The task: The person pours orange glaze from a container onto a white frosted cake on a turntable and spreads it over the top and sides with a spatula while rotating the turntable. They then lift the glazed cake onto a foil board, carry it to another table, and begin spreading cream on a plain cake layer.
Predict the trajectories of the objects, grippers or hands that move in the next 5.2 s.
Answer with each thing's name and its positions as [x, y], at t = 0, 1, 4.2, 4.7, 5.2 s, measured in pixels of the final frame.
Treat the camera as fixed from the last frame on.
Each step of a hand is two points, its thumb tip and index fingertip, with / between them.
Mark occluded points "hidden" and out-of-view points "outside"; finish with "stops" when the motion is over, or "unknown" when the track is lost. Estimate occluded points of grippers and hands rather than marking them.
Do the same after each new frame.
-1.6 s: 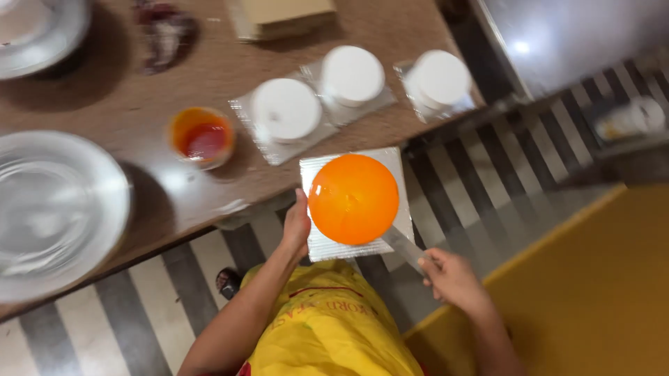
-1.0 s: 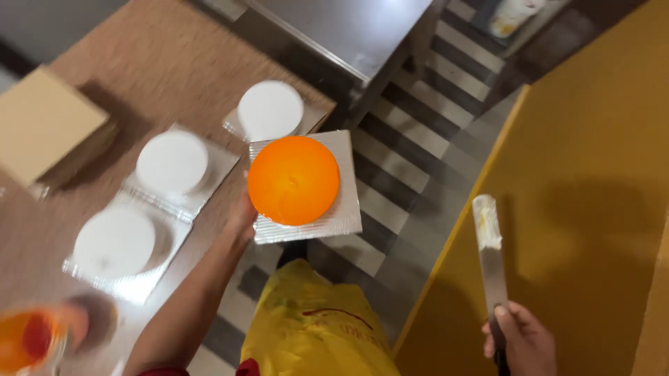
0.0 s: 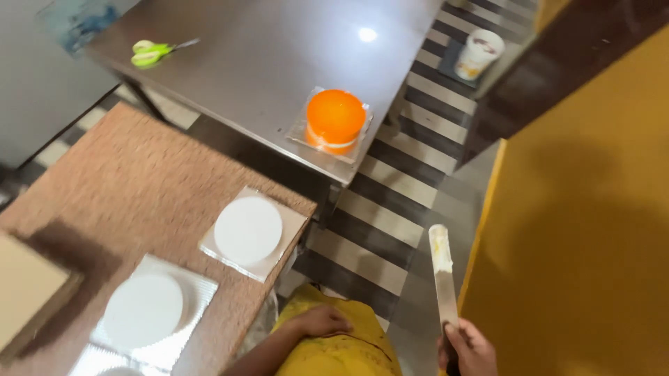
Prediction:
black-handled icing spatula: [446, 292] outside outside outside outside
left hand: [349, 319]/[348, 319] outside unknown
right hand: [447, 329]/[441, 328] outside outside outside outside

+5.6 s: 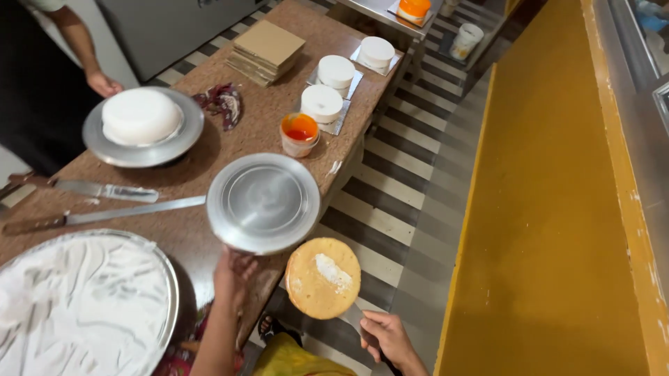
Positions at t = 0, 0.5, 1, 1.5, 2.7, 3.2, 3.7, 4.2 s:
black-handled icing spatula: [361, 317] [313, 230] [296, 218] [312, 211] [290, 204] [288, 205] [332, 197] [325, 223]
plain sponge cake with cream smear: [323, 278] [272, 196] [245, 200] [250, 200] [239, 207] [237, 205] [244, 204] [249, 205]
metal cake turntable: [263, 203] [242, 192] [245, 179] [255, 178] [237, 201] stops
left hand: [228, 248]/[245, 248] [198, 241]/[206, 241] [267, 232]/[216, 231] [270, 228]/[231, 233] [240, 267]/[248, 264] [237, 270]/[246, 268] [206, 275]/[213, 266] [215, 267]/[214, 261]
right hand: [363, 321]/[358, 329] [319, 230]/[313, 234] [298, 215]/[297, 213] [324, 205]/[323, 202] [308, 213]/[300, 202] [309, 211]/[301, 201] [344, 199]/[336, 194] [336, 220]/[328, 223]

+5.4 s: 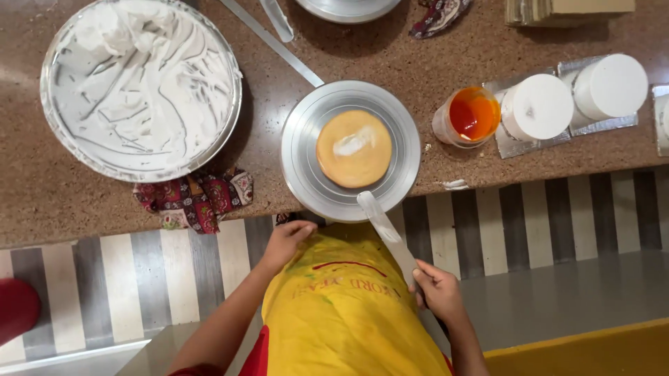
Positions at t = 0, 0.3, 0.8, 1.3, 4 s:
black-handled icing spatula: [399, 251] [396, 250] [370, 234] [269, 200] [98, 254]
maroon patterned cloth: [193, 198] [193, 198] [195, 190] [201, 204] [190, 131]
left hand: [308, 231]/[312, 230] [285, 197]/[300, 198] [202, 192]/[196, 193] [182, 224]/[193, 211] unknown
right hand: [415, 272]/[413, 260] [414, 271]/[411, 257] [395, 252]/[391, 239] [292, 213]/[288, 203] [123, 252]/[137, 242]

